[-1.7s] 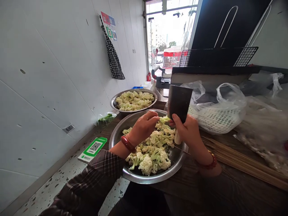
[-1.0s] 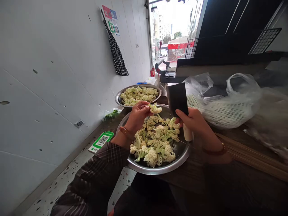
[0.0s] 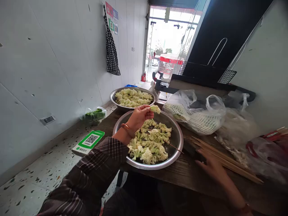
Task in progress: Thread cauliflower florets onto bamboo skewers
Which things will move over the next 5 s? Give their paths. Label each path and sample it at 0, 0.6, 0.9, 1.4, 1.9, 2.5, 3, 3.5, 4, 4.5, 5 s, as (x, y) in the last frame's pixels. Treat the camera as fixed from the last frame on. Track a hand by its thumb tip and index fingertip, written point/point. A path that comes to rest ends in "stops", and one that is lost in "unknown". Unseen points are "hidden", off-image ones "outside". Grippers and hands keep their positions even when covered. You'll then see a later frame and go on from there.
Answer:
cleaver with pale handle: (194, 153) (218, 177) stops
bamboo skewer with cauliflower: (167, 143) (167, 143) (167, 143) (163, 139) (158, 135) (165, 124) (161, 124) (163, 125) (164, 125) (166, 126) (167, 127)
cauliflower floret: (155, 109) (159, 114) (161, 118) (155, 114) (155, 113) (154, 109) (152, 105) (154, 105) (156, 105) (158, 107) (157, 108)
left hand: (151, 108)/(151, 108) (157, 112)/(157, 111) (161, 118)/(160, 117) (154, 112)/(153, 112) (154, 111)/(153, 111) (151, 108)/(150, 108) (149, 106)/(149, 106) (150, 105)/(150, 105) (154, 106)/(151, 107) (155, 109)/(154, 109) (157, 110)/(154, 112)
right hand: (197, 160)/(194, 153) (190, 139)/(186, 133) (166, 116)/(161, 110) (167, 128)/(162, 127) (163, 139)/(161, 140) (168, 131)/(163, 131) (164, 130)/(160, 128) (167, 130)/(161, 129) (167, 130)/(162, 129) (170, 132)/(166, 130) (171, 132)/(166, 131)

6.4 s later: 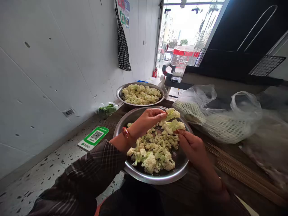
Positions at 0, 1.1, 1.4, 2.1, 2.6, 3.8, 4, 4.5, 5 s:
bamboo skewer with cauliflower: (174, 127) (176, 128) (184, 121) (183, 121) (182, 121) (173, 127) stops
cauliflower floret: (172, 114) (175, 118) (186, 113) (186, 113) (184, 113) (173, 119) stops
small cauliflower floret: hidden hidden hidden hidden (163, 118) (158, 110) stops
left hand: (170, 114)/(168, 118) (176, 120)/(174, 126) (167, 123)/(167, 124) (164, 144)/(171, 147) (169, 117)/(163, 119) (163, 114)/(160, 109) (162, 114)/(159, 110) (160, 113)/(158, 110) (157, 113)/(158, 111)
right hand: (179, 135)/(173, 133) (179, 135)/(172, 135) (186, 130)/(179, 128) (186, 129)/(178, 128) (185, 129)/(177, 128) (178, 135)/(172, 138) (178, 135)/(172, 138) (178, 136)/(171, 137) (177, 136)/(171, 136)

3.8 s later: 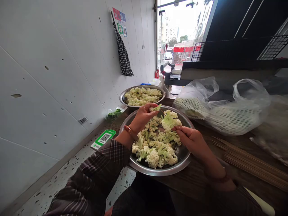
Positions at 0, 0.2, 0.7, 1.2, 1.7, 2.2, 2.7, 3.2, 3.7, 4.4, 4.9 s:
bamboo skewer with cauliflower: (171, 124) (171, 123) (171, 124) (171, 124) (172, 124) (175, 121) (171, 123) (173, 124) (180, 118) stops
cauliflower floret: (171, 115) (170, 115) (170, 115) (170, 116) (171, 115) (175, 113) (172, 115) (174, 116) (181, 109) (181, 110) (179, 111)
small cauliflower floret: (155, 109) (155, 108) (156, 109) (156, 109) (157, 110) (163, 112) (166, 113) (168, 115) (170, 110) stops
left hand: (161, 112)/(158, 107) (160, 112)/(157, 108) (158, 112)/(156, 109) (155, 112)/(156, 110) (158, 113)/(158, 111) (167, 114)/(165, 112) (165, 113)/(164, 115) (167, 115)/(167, 117) (159, 124)/(161, 125) (155, 129)/(158, 131) (157, 111)/(155, 112)
right hand: (176, 131)/(171, 134) (177, 130)/(172, 134) (176, 131)/(171, 133) (176, 131)/(170, 132) (177, 130)/(171, 132) (178, 128)/(173, 129) (177, 130)/(171, 132) (178, 130)/(173, 131) (183, 125)/(177, 125) (182, 125)/(175, 125) (181, 126)/(175, 126)

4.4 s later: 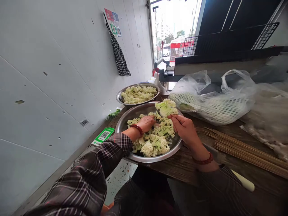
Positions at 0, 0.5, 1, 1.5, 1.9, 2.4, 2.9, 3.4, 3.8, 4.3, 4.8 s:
bamboo skewer with cauliflower: (168, 111) (167, 112) (160, 118) (161, 117) (161, 117) (158, 119) (156, 133) (160, 141) stops
cauliflower floret: (170, 104) (169, 105) (161, 111) (162, 110) (162, 110) (159, 113) hidden hidden hidden hidden hidden
small cauliflower floret: (160, 106) (161, 106) (154, 113) (155, 113) (155, 112) (152, 115) hidden hidden hidden hidden hidden
thick-stemmed cauliflower floret: hidden (151, 108) (150, 104) (148, 101) (148, 100) (145, 100) (148, 101) (149, 105) (151, 106) (153, 108) (158, 110)
left hand: (150, 124)/(153, 126) (149, 107)/(148, 108) (148, 103)/(146, 104) (149, 104)/(145, 104) (147, 104)/(145, 103) (147, 103)/(146, 104) (147, 106)/(146, 107) (150, 109)/(150, 110) (154, 113)/(154, 112) (155, 114)/(154, 114) (160, 117)/(157, 114)
right hand: (171, 118)/(166, 118) (170, 118)/(166, 120) (166, 124)/(162, 127) (166, 124)/(163, 126) (166, 124)/(163, 126) (164, 124)/(162, 128) (160, 125)/(160, 129) (148, 112)/(150, 112) (153, 116)/(155, 115) (152, 114)/(155, 113) (158, 113)/(161, 116)

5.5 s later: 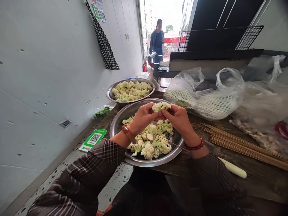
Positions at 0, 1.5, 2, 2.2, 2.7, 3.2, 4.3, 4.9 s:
cleaver with pale handle: (226, 164) (210, 151) (224, 131) (188, 132) (156, 123) (158, 121) (160, 122) (165, 123)
thick-stemmed cauliflower floret: (161, 107) (151, 108) (150, 107) (149, 107) (147, 103) (149, 104) (151, 107) (151, 110)
left hand: (164, 113)/(161, 110) (156, 109)/(151, 108) (154, 108)/(152, 105) (153, 106)/(151, 105) (151, 104)/(149, 105) (154, 106)/(153, 108) (157, 110)/(153, 115) (157, 113)/(152, 115)
right hand: (159, 110)/(160, 113) (218, 161)/(212, 150) (212, 139)/(212, 136) (186, 128)/(180, 123) (171, 123)/(157, 110) (168, 121)/(157, 107) (168, 124)/(157, 111) (167, 126)/(157, 114)

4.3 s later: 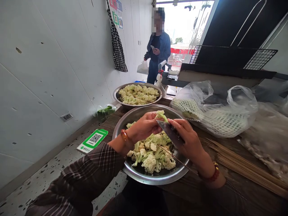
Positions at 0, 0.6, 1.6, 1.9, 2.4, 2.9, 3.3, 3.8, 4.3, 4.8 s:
cleaver with pale handle: (171, 133) (175, 135) (184, 124) (191, 117) (191, 119) (259, 121) (222, 167) (212, 173) stops
bamboo skewer with cauliflower: (170, 154) (170, 154) (170, 154) (170, 154) (170, 154) (170, 154) (170, 154) (170, 154) (160, 144) (167, 132)
thick-stemmed cauliflower floret: (162, 116) (162, 119) (166, 123) (163, 119) (160, 116) (162, 114) (163, 116) (162, 116) (161, 113) (156, 107)
left hand: (169, 120)/(162, 124) (169, 124)/(161, 124) (174, 128)/(167, 123) (170, 124)/(169, 119) (166, 116)/(164, 113) (166, 118)/(160, 112) (165, 118)/(164, 115) (164, 117)/(157, 114) (160, 115)/(159, 112) (156, 108)/(152, 107)
right hand: (176, 135)/(167, 121) (175, 137)/(167, 123) (179, 128)/(174, 124) (183, 121)/(182, 132) (184, 121)/(183, 131) (231, 125)/(233, 128) (217, 169)/(217, 161) (218, 163)/(213, 155) (162, 146)/(163, 149) (174, 137)/(174, 141)

